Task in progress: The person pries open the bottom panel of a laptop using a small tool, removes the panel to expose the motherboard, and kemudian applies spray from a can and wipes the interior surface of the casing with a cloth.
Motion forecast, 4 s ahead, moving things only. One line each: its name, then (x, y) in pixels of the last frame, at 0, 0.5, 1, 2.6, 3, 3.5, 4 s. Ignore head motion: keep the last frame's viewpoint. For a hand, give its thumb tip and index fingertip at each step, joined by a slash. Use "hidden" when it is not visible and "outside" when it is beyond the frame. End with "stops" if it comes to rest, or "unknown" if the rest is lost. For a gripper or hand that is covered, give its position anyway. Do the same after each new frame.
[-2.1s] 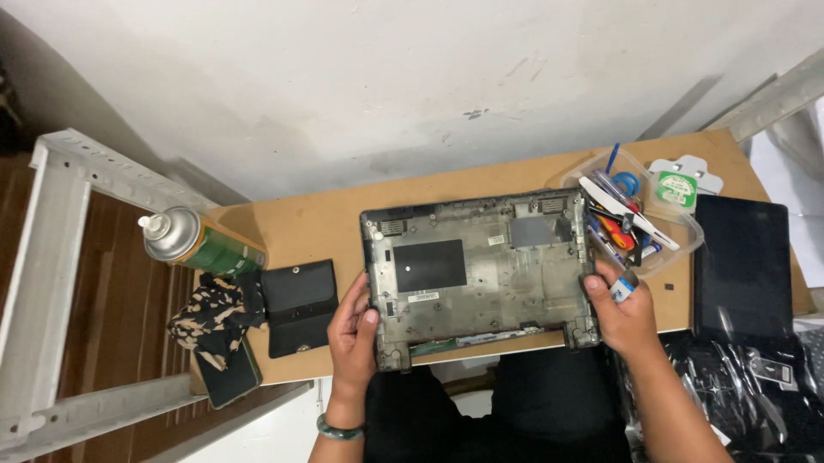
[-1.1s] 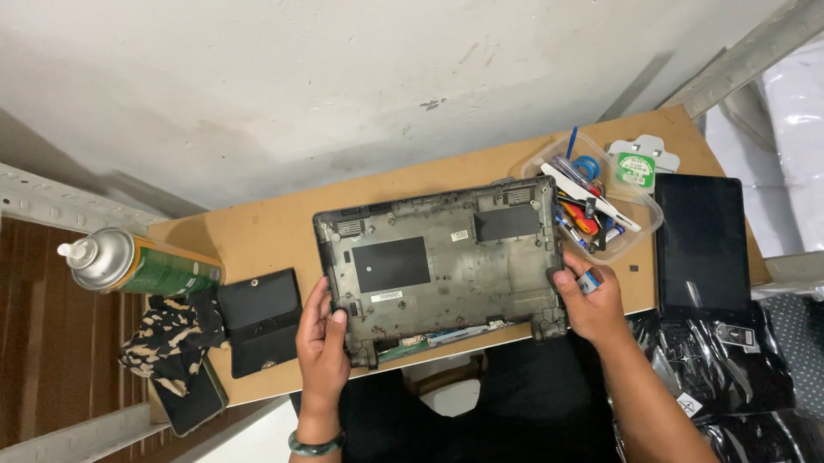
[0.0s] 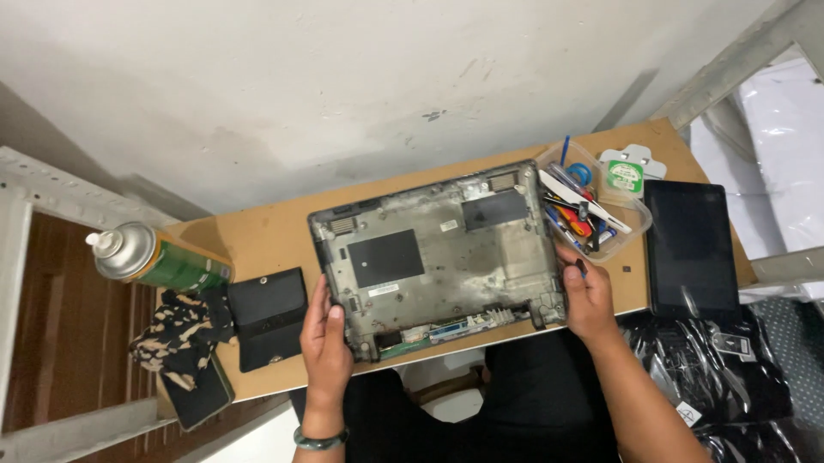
laptop bottom casing panel: (438, 260) (442, 267) (435, 260) (417, 265) (423, 261) (433, 263) (434, 263)
green and orange spray can: (162, 260) (162, 260) (162, 260) hidden (558, 340) (493, 345) (526, 326)
white and blue glue tube: (579, 268) (590, 231) (602, 189) (561, 214) stops
left hand: (336, 310)/(322, 281) (341, 312)/(331, 281) (335, 321)/(323, 291) (335, 327)/(327, 290) (340, 322)/(329, 289) (344, 319)/(332, 287) (346, 317)/(335, 286)
right hand: (570, 269)/(555, 248) (557, 270)/(555, 253) (605, 182)/(591, 180) unknown

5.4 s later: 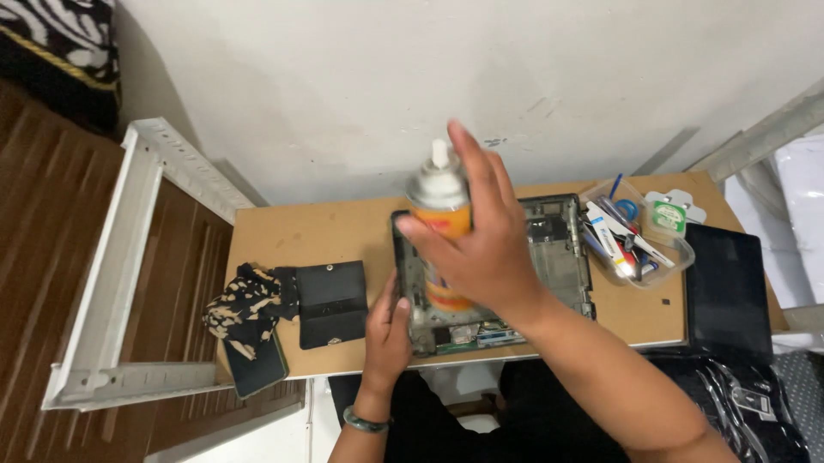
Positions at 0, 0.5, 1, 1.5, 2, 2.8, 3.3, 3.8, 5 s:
laptop bottom casing panel: (515, 268) (472, 276) (475, 271) (479, 271) (487, 266) (493, 291) (497, 275) (480, 268) (501, 278)
green and orange spray can: (444, 231) (247, 212) (254, 206) stops
black and tan patterned cloth: (251, 306) (251, 306) (235, 321) (187, 324) (635, 277) (573, 296) (571, 298) (563, 286) (444, 320)
left hand: (403, 299)/(398, 269) (387, 301)/(395, 270) (396, 301)/(397, 270) (397, 303)/(393, 270) (401, 308)/(400, 281) (393, 343)/(383, 313) (399, 340)/(378, 304) (401, 348)/(378, 320) (416, 358)/(414, 327)
right hand: (397, 228)/(442, 137) (230, 240)/(220, 160) (256, 326)/(247, 289) (185, 305)/(198, 300) (627, 271)/(638, 263) (539, 323)/(532, 305) (593, 317)/(603, 285) (550, 312)/(543, 277) (440, 359)/(426, 327)

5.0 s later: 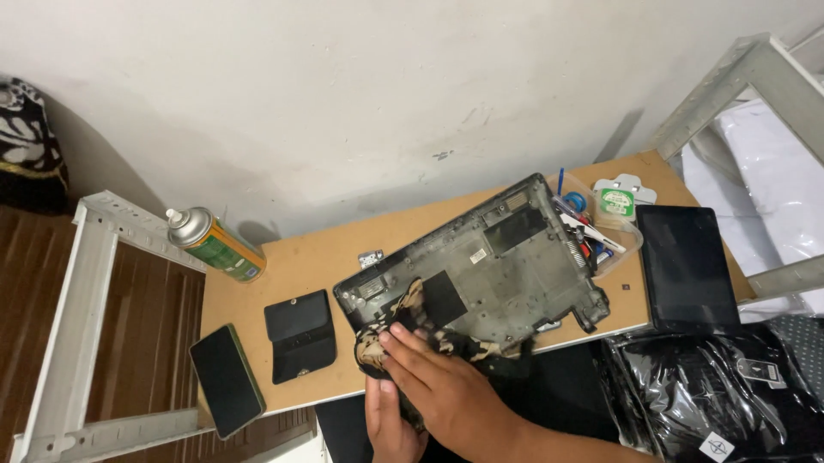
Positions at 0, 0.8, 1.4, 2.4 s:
laptop bottom casing panel: (470, 286) (443, 290) (465, 272) (459, 246)
black and tan patterned cloth: (412, 337) (493, 323) (461, 324) (477, 315)
left hand: (394, 377)/(389, 347) (360, 370)/(346, 355) (375, 357)/(367, 341) (373, 329)/(377, 295)
right hand: (402, 380)/(384, 349) (521, 324)/(498, 316) (458, 365)/(443, 353) (500, 334)/(484, 318)

